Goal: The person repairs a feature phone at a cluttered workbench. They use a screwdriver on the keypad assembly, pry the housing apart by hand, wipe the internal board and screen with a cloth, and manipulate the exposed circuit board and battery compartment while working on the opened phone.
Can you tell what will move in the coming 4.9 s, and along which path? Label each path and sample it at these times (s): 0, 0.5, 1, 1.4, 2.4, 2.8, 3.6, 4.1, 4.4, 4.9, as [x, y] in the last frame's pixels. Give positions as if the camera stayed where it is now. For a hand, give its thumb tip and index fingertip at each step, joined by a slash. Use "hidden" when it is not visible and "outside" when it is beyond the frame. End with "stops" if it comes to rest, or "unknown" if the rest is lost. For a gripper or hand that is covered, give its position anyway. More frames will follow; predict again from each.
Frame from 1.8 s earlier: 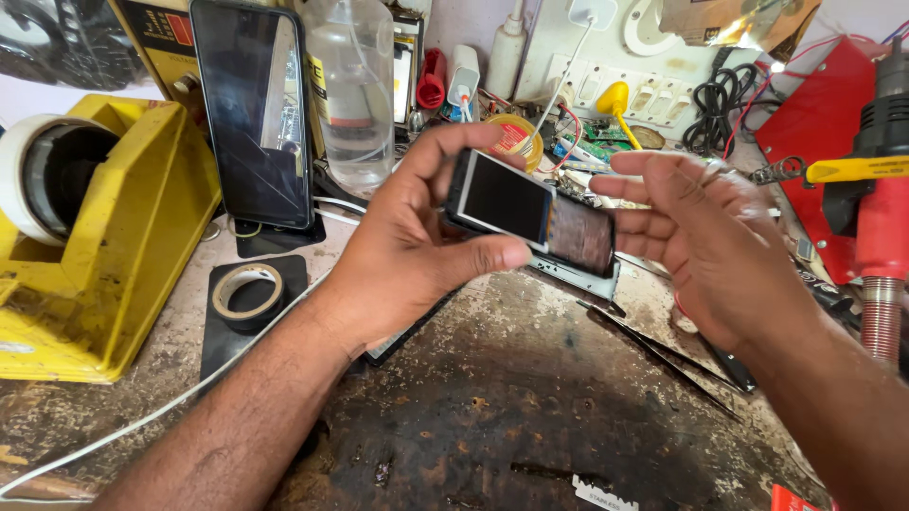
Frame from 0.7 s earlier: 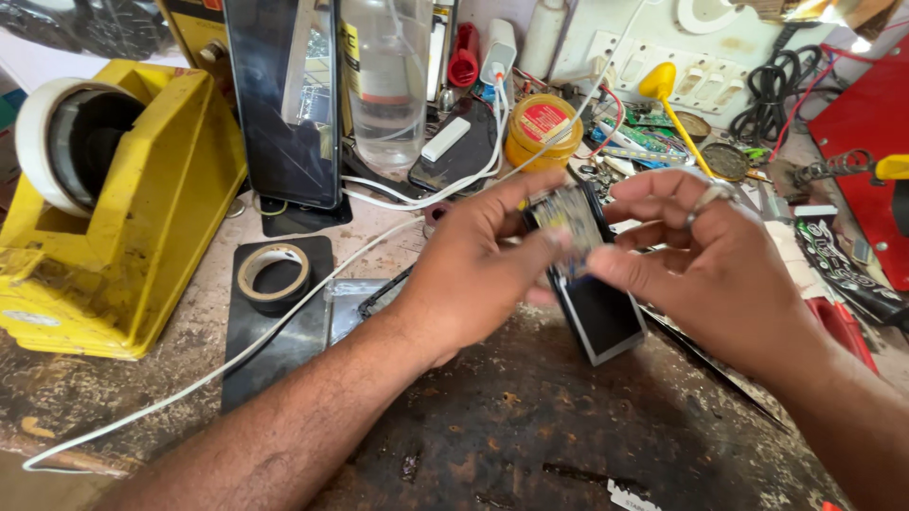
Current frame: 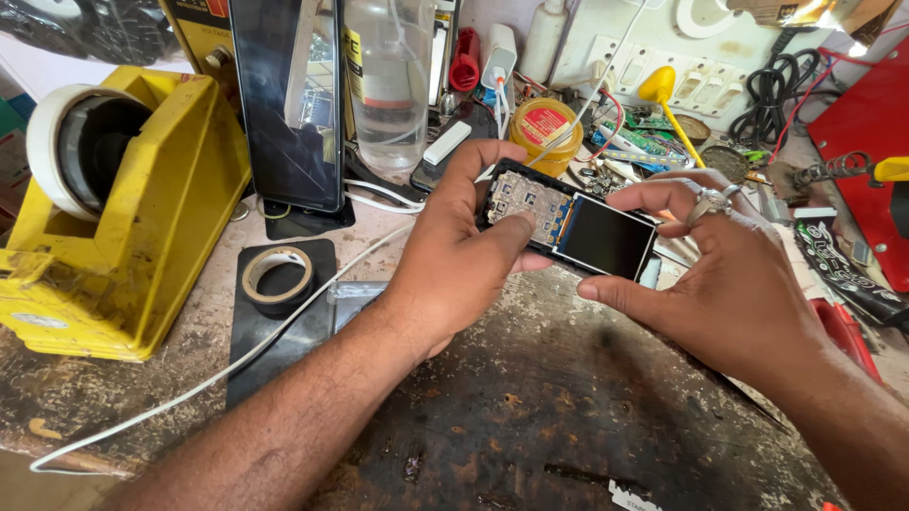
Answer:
phone circuit board with attached screen: [568, 227] [585, 221] [591, 220] [600, 229] [634, 244] [638, 236] [647, 237] [651, 241] [661, 248] [666, 242]
black phone housing frame: [562, 257] [571, 251] [571, 248] [578, 259] [561, 231] [566, 216] [573, 205] [577, 223] [587, 241] [575, 233]
left hand: [528, 221]/[525, 156] [556, 218]/[549, 122] [557, 209]/[547, 128] [562, 225]/[555, 149] [606, 277]/[597, 155] [588, 261]/[582, 136] [594, 252]/[574, 121] [615, 278]/[610, 153] [620, 300]/[622, 183] [600, 282]/[572, 178]
right hand: [591, 300]/[625, 223] [607, 283]/[652, 219] [611, 279]/[654, 207] [618, 290]/[620, 188] [605, 282]/[634, 213] [613, 269]/[643, 199] [624, 273]/[654, 196] [626, 288]/[650, 237] [651, 296]/[653, 237] [650, 288]/[668, 222]

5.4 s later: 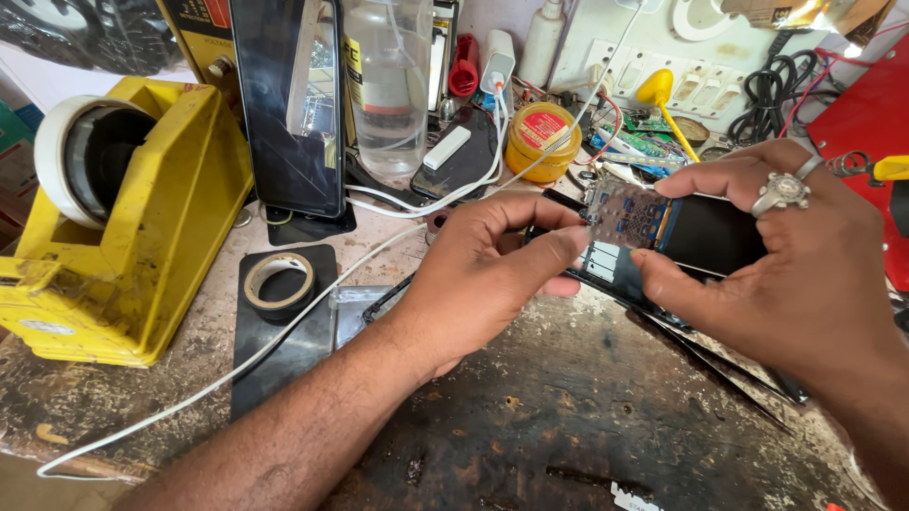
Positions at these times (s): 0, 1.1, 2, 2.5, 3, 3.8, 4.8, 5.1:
phone circuit board with attached screen: [670, 227] [659, 233] [665, 231] [690, 223] [692, 224] [677, 230] stops
black phone housing frame: [596, 263] [568, 214] [570, 210] [573, 208] [574, 208] [589, 209] stops
left hand: [578, 242]/[585, 234] [581, 259]/[575, 150] [575, 258]/[585, 147] [552, 260]/[579, 150] [552, 260]/[582, 153] [585, 272]/[599, 151] stops
right hand: [653, 267]/[683, 200] [645, 270]/[680, 219] [644, 270]/[679, 208] [656, 260]/[703, 183] [662, 258]/[710, 182] [653, 271]/[682, 197] [650, 259]/[679, 188] [647, 266]/[677, 198]

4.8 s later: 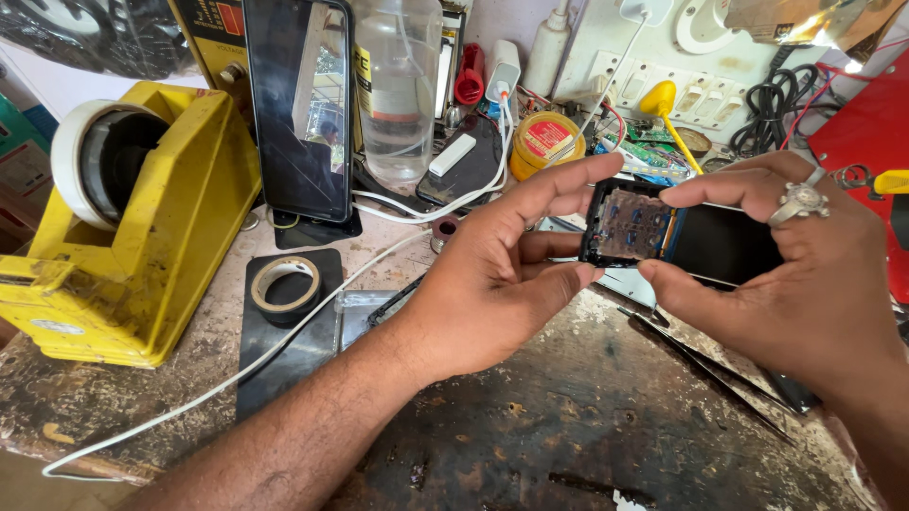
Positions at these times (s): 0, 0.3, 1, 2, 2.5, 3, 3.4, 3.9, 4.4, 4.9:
phone circuit board with attached screen: [679, 236] [675, 239] [677, 239] [693, 230] [692, 232] [662, 244] stops
black phone housing frame: [596, 223] [592, 223] [590, 232] [603, 175] [600, 186] [585, 207] [588, 205] [588, 207] [588, 216] [584, 226]
left hand: [587, 284]/[611, 159] [584, 280]/[611, 163] [566, 210]/[612, 170] [537, 187]/[552, 108] [539, 195]/[558, 118] [566, 233]/[591, 157] [574, 241]/[596, 163] [576, 248]/[599, 163] [591, 278]/[607, 162] [600, 290]/[611, 169]
right hand: [654, 268]/[683, 198] [650, 274]/[681, 209] [640, 274]/[679, 194] [653, 263]/[700, 189] [649, 266]/[699, 189] [631, 284]/[670, 201] [635, 286]/[670, 218] [636, 286]/[674, 214] [635, 279]/[679, 210] [641, 285]/[678, 223]

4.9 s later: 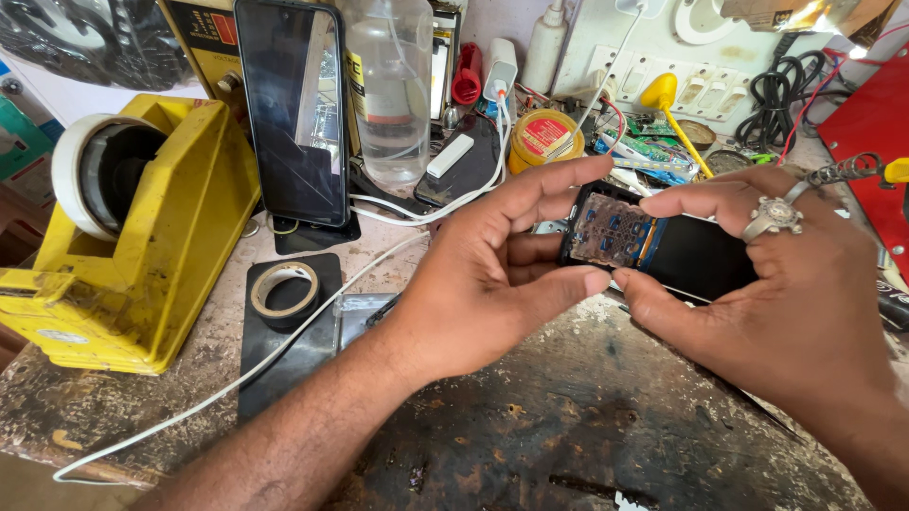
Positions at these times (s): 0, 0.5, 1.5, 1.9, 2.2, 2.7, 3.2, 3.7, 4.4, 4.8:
phone circuit board with attached screen: [656, 244] [644, 250] [655, 253] [648, 256] [656, 248] [665, 245] [672, 247] [673, 249] stops
black phone housing frame: [577, 224] [577, 263] [578, 257] [571, 256] [571, 240] [579, 237] [590, 228] [585, 247] [579, 247] [580, 237]
left hand: [595, 289]/[603, 167] [553, 255]/[585, 164] [557, 276]/[595, 169] [550, 272]/[582, 182] [562, 286]/[589, 159] [583, 288]/[587, 147] [578, 285]/[605, 160] [550, 290]/[592, 175] [560, 273]/[605, 162] [562, 278]/[601, 169]
right hand: [639, 282]/[673, 219] [623, 280]/[657, 210] [636, 275]/[673, 212] [629, 280]/[665, 218] [644, 276]/[668, 223] [640, 283]/[673, 202] [637, 287]/[680, 199] [644, 280]/[684, 200] [651, 285]/[679, 208] [656, 281]/[681, 208]

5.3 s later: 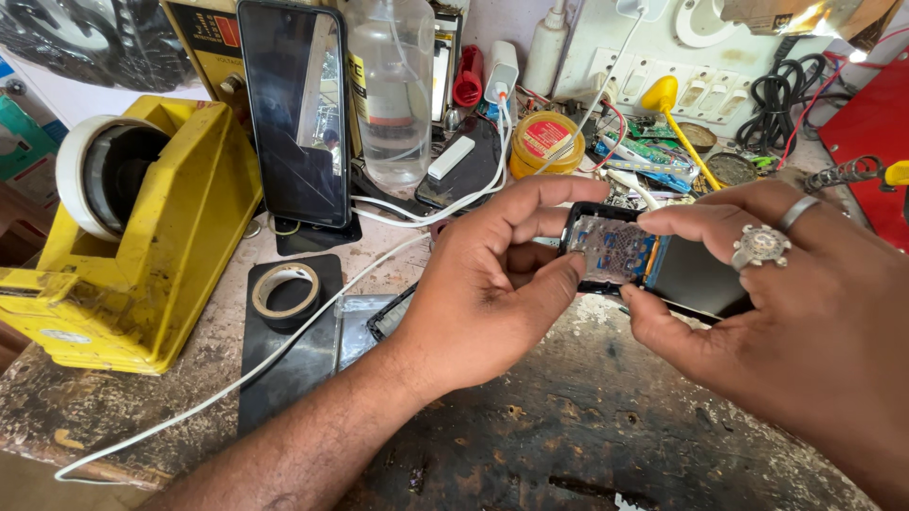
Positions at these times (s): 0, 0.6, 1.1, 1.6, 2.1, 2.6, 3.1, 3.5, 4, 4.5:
phone circuit board with attached screen: [656, 263] [650, 267] [617, 278] [616, 302] [593, 317] [589, 314] [597, 321] [602, 328] [603, 332] [603, 340]
black phone housing frame: [575, 231] [568, 237] [570, 236] [584, 339] [600, 342] [641, 239] [635, 237] [635, 243] [633, 249] [643, 259]
left hand: [577, 272]/[598, 191] [600, 289]/[599, 204] [563, 265]/[578, 208] [566, 319]/[605, 273] [599, 332]/[621, 278] [597, 298]/[629, 256] [600, 301]/[620, 256] [600, 310]/[621, 260] [600, 314]/[617, 269] [607, 315]/[624, 280]
right hand: [638, 291]/[658, 221] [633, 294]/[653, 227] [629, 336]/[616, 243] [656, 343]/[648, 260] [670, 387]/[649, 291] [681, 285]/[679, 180] [646, 285]/[683, 183] [641, 282]/[685, 190] [636, 293]/[697, 204] [654, 277]/[650, 236]

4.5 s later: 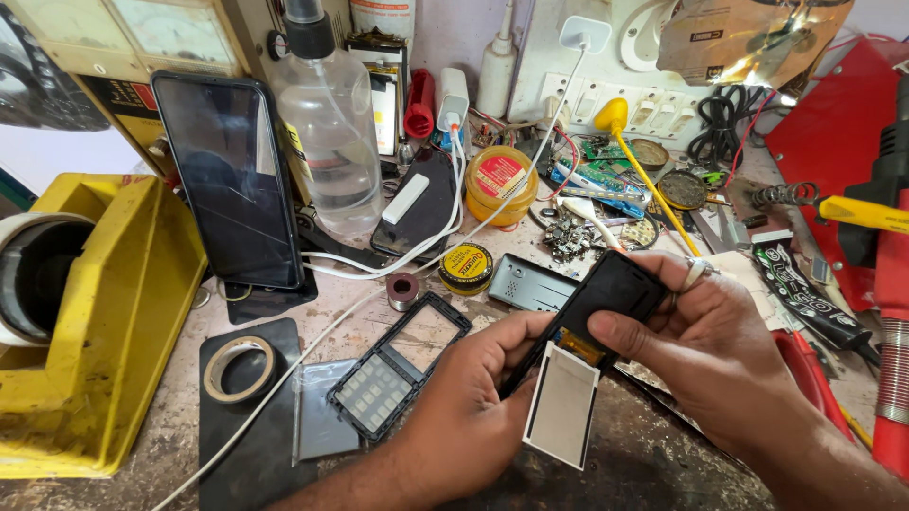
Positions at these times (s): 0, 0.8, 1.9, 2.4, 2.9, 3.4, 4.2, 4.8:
phone circuit board with attached screen: [561, 399] [552, 403] [536, 339] [560, 338] [542, 360] [547, 359] [557, 387] [540, 357]
black phone housing frame: [596, 309] [594, 320] [552, 300] [583, 360] [568, 377] [572, 382] [575, 414] [564, 385]
white wiping cloth: [746, 281] [746, 281] [746, 281] [721, 271] [704, 264] [692, 259] [656, 279] hidden
left hand: [563, 374]/[579, 335] [564, 376]/[576, 346] [534, 354]/[541, 302] [551, 375]/[558, 322] [559, 368]/[561, 326] [548, 389]/[569, 311] [537, 374]/[591, 340] [512, 339]/[564, 300]
right hand: [608, 325]/[604, 280] [604, 327]/[594, 284] [618, 348]/[641, 335] [628, 295]/[648, 267] [672, 275]/[659, 260] [731, 254]/[726, 240] [629, 308]/[636, 268] [629, 324]/[601, 315]

